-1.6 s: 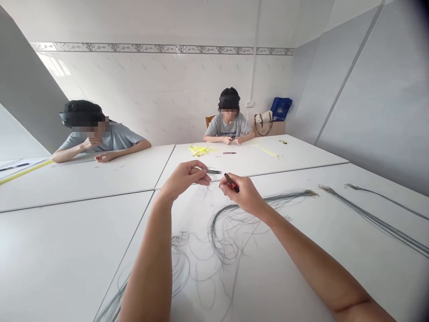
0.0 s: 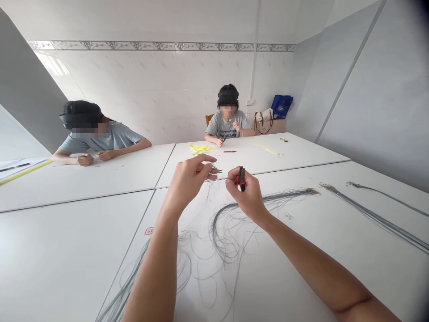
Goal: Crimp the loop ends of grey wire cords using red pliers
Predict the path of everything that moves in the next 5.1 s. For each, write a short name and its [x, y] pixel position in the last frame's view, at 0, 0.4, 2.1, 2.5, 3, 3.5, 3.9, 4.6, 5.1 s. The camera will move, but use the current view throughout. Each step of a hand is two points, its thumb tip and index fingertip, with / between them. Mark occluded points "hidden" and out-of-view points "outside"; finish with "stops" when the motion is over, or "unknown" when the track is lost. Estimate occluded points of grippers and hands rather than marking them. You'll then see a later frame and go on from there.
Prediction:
red-handled pliers: [241, 180] [283, 172] [351, 192] [293, 170] [279, 165] [286, 162] [267, 177] [267, 173] [256, 183]
thin grey wire cord: [222, 179] [224, 168] [279, 251] [257, 237] [251, 228] [244, 170] [241, 175] [245, 176] [244, 179]
tangle of thin grey wires: [210, 185] [187, 187] [194, 202] [194, 202] [194, 202] [194, 202] hidden hidden hidden
left hand: [210, 166]/[217, 165] [183, 162]/[190, 161] [191, 187]/[195, 183] [249, 208]/[260, 214] [135, 138]/[165, 115] [209, 166]/[218, 188] [235, 166]/[246, 167] [235, 177]/[241, 185] [236, 181]/[241, 186]
right hand: [227, 182]/[231, 185] [269, 171]/[276, 176] [368, 157]/[359, 168] [273, 167]/[280, 174] [261, 166]/[267, 171] [267, 158]/[272, 163] [247, 177]/[253, 183] [248, 176]/[253, 185] [252, 180]/[257, 187]

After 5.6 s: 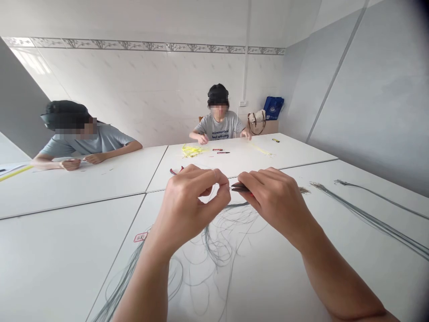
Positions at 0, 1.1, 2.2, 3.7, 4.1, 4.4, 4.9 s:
red-handled pliers: [241, 187] [240, 188] [257, 180] [269, 166] [278, 157] [289, 165] [304, 178]
thin grey wire cord: [230, 187] [230, 186] [231, 179] [237, 175] [245, 176] [245, 192] [244, 202]
left hand: [221, 184]/[225, 195] [222, 185]/[225, 194] [218, 180]/[222, 187] [215, 170]/[221, 177] [203, 172]/[207, 182] [184, 176]/[188, 186] [188, 190]/[190, 197]
right hand: [242, 183]/[246, 192] [239, 186]/[248, 195] [236, 180]/[240, 184] [248, 169]/[254, 175] [276, 161]/[276, 166] [293, 170]/[292, 172] [300, 186]/[305, 185]

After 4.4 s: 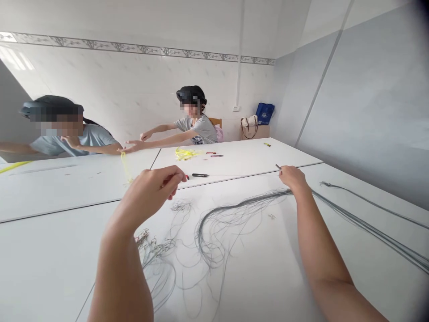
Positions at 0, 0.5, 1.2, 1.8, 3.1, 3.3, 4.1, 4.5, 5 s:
red-handled pliers: [280, 168] [293, 180] [294, 181] [260, 172] [223, 178] [225, 178] [223, 181] stops
thin grey wire cord: [238, 195] [238, 205] hidden hidden hidden hidden hidden hidden hidden
tangle of thin grey wires: [181, 208] [181, 208] [181, 208] [175, 206] [185, 194] [188, 193] [181, 196] stops
left hand: [178, 178]/[182, 188] [182, 192]/[183, 198] [166, 200]/[167, 197] [187, 190]/[186, 193] [203, 176]/[207, 177] [202, 176]/[207, 180] [198, 175]/[202, 180] stops
right hand: [283, 173]/[282, 175] [290, 188]/[295, 187] [296, 185]/[297, 186] [261, 176]/[260, 179] [208, 182]/[213, 185] [212, 177]/[214, 183] [207, 185]/[210, 189] [207, 185]/[212, 187] [206, 186]/[209, 191]

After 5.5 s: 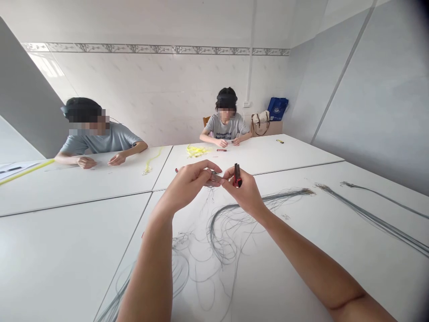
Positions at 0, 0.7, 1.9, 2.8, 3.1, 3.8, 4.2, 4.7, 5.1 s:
red-handled pliers: [237, 176] [246, 173] [245, 172] [248, 172] [249, 170] [325, 149] [258, 166] [235, 170] [245, 167]
thin grey wire cord: [220, 181] [220, 173] [218, 179] [220, 176] [216, 180] [245, 157] [204, 170] [216, 177] [220, 171]
tangle of thin grey wires: [210, 189] [204, 180] [205, 172] [202, 176] [196, 177] [189, 172] [198, 173] [212, 185] [212, 179]
left hand: [211, 173]/[219, 175] [199, 165]/[209, 166] [205, 164]/[204, 155] [200, 172]/[209, 156] [193, 169]/[199, 152] [184, 170]/[190, 152] [194, 169]/[198, 152] [211, 178]/[223, 159] [206, 176]/[218, 160]
right hand: [221, 181]/[225, 182] [229, 173]/[231, 174] [228, 176]/[229, 176] [229, 175]/[230, 177] [232, 174]/[232, 175] [311, 134]/[316, 135] [240, 169]/[240, 169] [218, 176]/[221, 178] [229, 161]/[232, 165]

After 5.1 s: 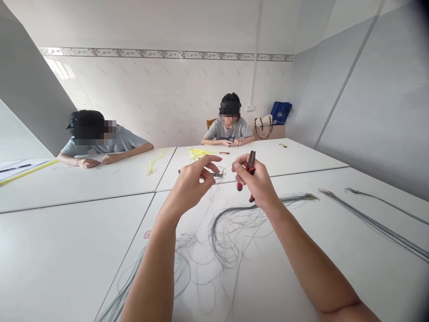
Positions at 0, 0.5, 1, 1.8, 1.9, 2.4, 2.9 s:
red-handled pliers: [249, 170] [235, 178] [244, 174] [249, 179] [251, 179] [241, 186] [242, 184]
left hand: [210, 178]/[222, 163] [214, 171]/[219, 156] [212, 169]/[219, 171] [218, 171]/[216, 177] [218, 171]/[215, 177] [221, 172]/[217, 182] [220, 172]/[217, 182]
right hand: [233, 164]/[236, 168] [218, 184]/[220, 176] [227, 170]/[226, 176] [230, 173]/[230, 178] [230, 173]/[230, 179] [232, 176]/[225, 177] [231, 176]/[228, 180]

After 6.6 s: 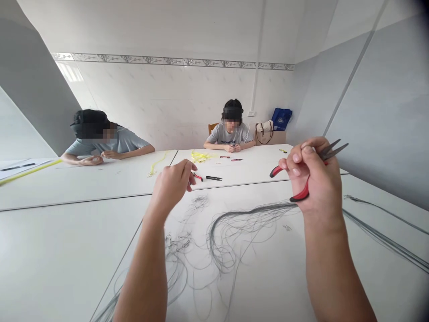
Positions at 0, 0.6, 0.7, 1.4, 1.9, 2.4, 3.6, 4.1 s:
red-handled pliers: [310, 165] [264, 181] [274, 177] [262, 178] [260, 179] [250, 185] [248, 186] [249, 191]
thin grey wire cord: [238, 170] [228, 184] [235, 184] [241, 176] [238, 175] [236, 180] stops
right hand: [298, 147]/[306, 151] [245, 177]/[248, 180] [254, 169]/[257, 172] [242, 171]/[246, 175] [242, 171]/[244, 178] [237, 183]/[250, 190] [235, 185]/[255, 195] [229, 200]/[249, 203]

